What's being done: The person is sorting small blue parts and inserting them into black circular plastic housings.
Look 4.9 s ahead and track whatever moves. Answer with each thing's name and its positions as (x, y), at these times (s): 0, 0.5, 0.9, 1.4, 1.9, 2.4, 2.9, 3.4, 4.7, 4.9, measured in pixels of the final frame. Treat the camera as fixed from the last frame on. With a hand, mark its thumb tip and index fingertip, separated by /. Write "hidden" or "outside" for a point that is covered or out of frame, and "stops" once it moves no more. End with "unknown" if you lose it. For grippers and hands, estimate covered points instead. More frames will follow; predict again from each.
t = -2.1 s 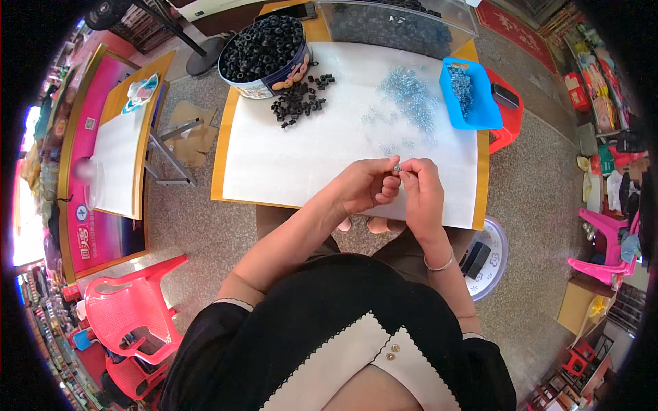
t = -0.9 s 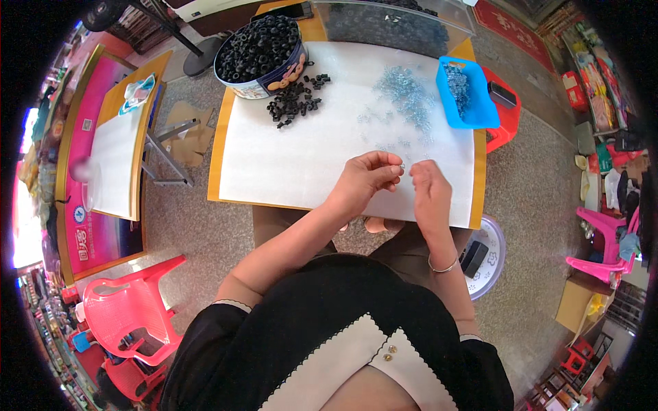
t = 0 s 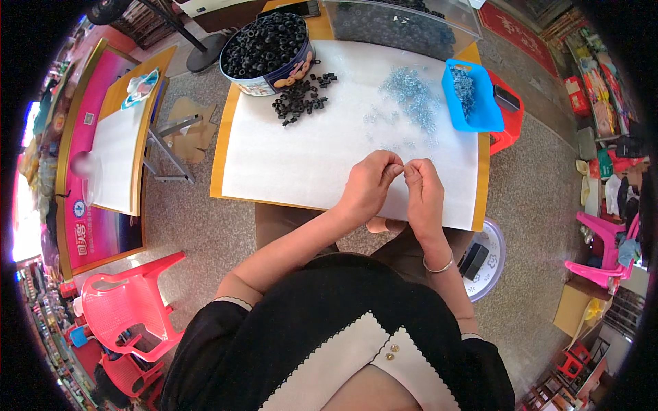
small translucent blue plastic part: (403, 167) (399, 166) (403, 168) (404, 168) (400, 173) (403, 172) (400, 170) (403, 173) (403, 165) (411, 144)
left hand: (398, 167)/(397, 164) (393, 160)/(393, 173) (397, 167)/(397, 166) (392, 166)/(395, 169) (395, 176)/(394, 177) (394, 178)/(396, 171) (397, 177)/(395, 171) (394, 167)/(393, 186) (386, 160)/(389, 168) (376, 127)/(374, 125)
right hand: (410, 165)/(409, 169) (404, 170)/(406, 166) (407, 170)/(406, 164) (410, 171)/(406, 170) (404, 174)/(406, 174) (407, 171)/(403, 180) (407, 167)/(404, 176) (404, 176)/(406, 175) (412, 167)/(408, 163) (415, 147)/(413, 143)

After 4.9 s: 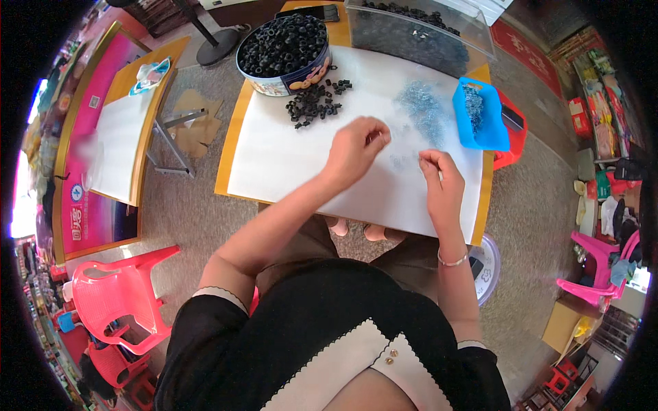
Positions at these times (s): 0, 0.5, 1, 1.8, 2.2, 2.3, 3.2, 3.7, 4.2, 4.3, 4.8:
left hand: (387, 138)/(385, 136) (380, 120)/(387, 113) (379, 147)/(388, 137) (402, 134)/(402, 132) (397, 132)/(398, 128) (396, 134)/(399, 130) (386, 162)/(393, 154) (372, 168)/(380, 161) (375, 140)/(384, 136) (375, 138)/(382, 134) (410, 125)/(417, 122)
right hand: (423, 160)/(422, 156) (415, 140)/(410, 129) (413, 146)/(411, 134) (408, 135)/(412, 135) (414, 138)/(415, 134) (415, 139)/(416, 133) (413, 156)/(412, 150) (407, 176)/(409, 168) (395, 151)/(397, 149) (397, 153)/(399, 150) (434, 148)/(435, 137)

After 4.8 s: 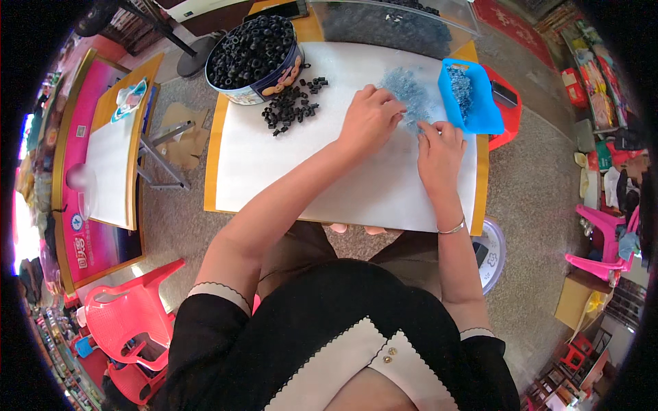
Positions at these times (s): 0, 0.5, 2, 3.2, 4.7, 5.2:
left hand: (395, 116)/(402, 112) (394, 112)/(400, 107) (403, 115)/(395, 125) (395, 116)/(391, 125) (397, 116)/(401, 129) (397, 128)/(394, 122)
right hand: (424, 138)/(424, 125) (416, 129)/(416, 120) (413, 122)/(412, 117) (411, 120)/(409, 122) (411, 123)/(408, 125) (411, 127)/(414, 125)

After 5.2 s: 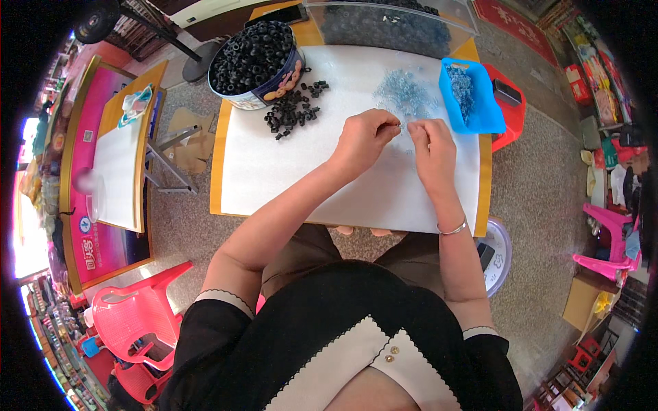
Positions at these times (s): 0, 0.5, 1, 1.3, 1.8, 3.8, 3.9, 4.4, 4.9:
small translucent blue plastic part: (407, 124) (415, 114) hidden hidden hidden hidden hidden hidden hidden
left hand: (397, 130)/(394, 123) (412, 118)/(406, 114) (386, 133)/(384, 132) (367, 148)/(369, 140) (369, 134)/(370, 126) (389, 136)/(388, 139) (388, 134)/(389, 140) (389, 134)/(380, 139) (385, 144)/(379, 151)
right hand: (412, 128)/(414, 126) (420, 114)/(420, 119) (413, 140)/(415, 134) (414, 148)/(414, 141) (396, 120)/(399, 118) (400, 141)/(398, 144) (401, 141)/(399, 142) (394, 148)/(391, 150) (396, 153)/(392, 156)

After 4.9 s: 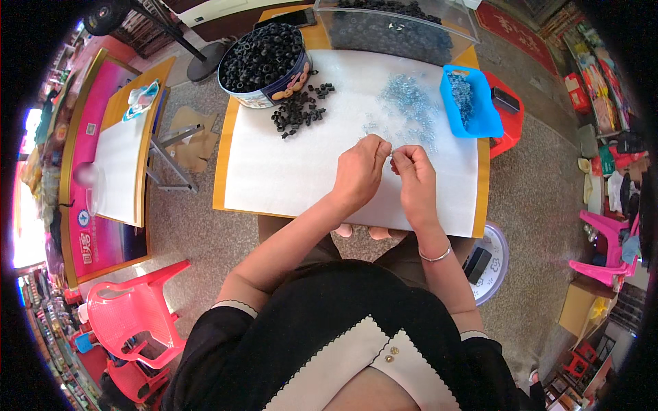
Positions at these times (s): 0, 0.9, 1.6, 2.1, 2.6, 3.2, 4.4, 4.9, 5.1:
small translucent blue plastic part: (392, 154) (394, 162) (406, 164) (413, 166) (407, 167) (400, 170) (391, 179) stops
left hand: (388, 145)/(381, 152) (389, 155)/(383, 163) (384, 157)/(387, 174) (377, 154)/(377, 150) (355, 114)/(358, 103) (392, 171)/(394, 164) (387, 176)/(377, 193) (390, 181)/(385, 182) (387, 173)/(382, 179)
right hand: (398, 154)/(394, 157) (401, 158)/(396, 174) (411, 169)/(410, 164) (416, 169)/(419, 165) unknown

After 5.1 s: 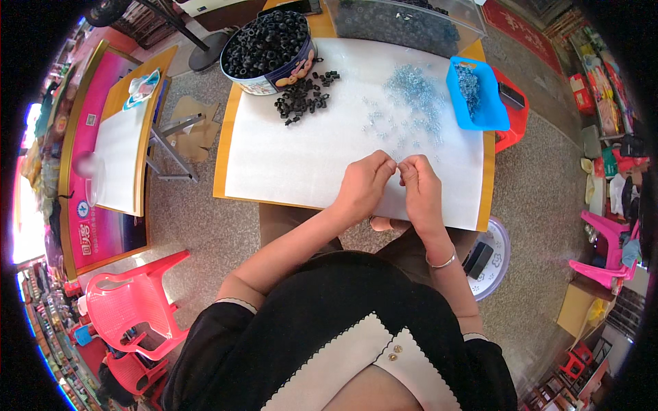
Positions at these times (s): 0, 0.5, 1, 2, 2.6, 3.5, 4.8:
small translucent blue plastic part: (397, 164) (401, 167) (401, 167) (426, 164) hidden hidden hidden
left hand: (392, 163)/(387, 168) (394, 165)/(394, 178) (391, 169)/(392, 178) (361, 152)/(366, 140) (363, 122)/(366, 116) (380, 150)/(382, 145) (294, 100)/(291, 90)
right hand: (402, 165)/(401, 168) (407, 167)/(405, 166) (405, 167)/(403, 169) (427, 171)/(430, 162) (431, 171)/(433, 162) (387, 149)/(387, 154) (402, 140)/(397, 131)

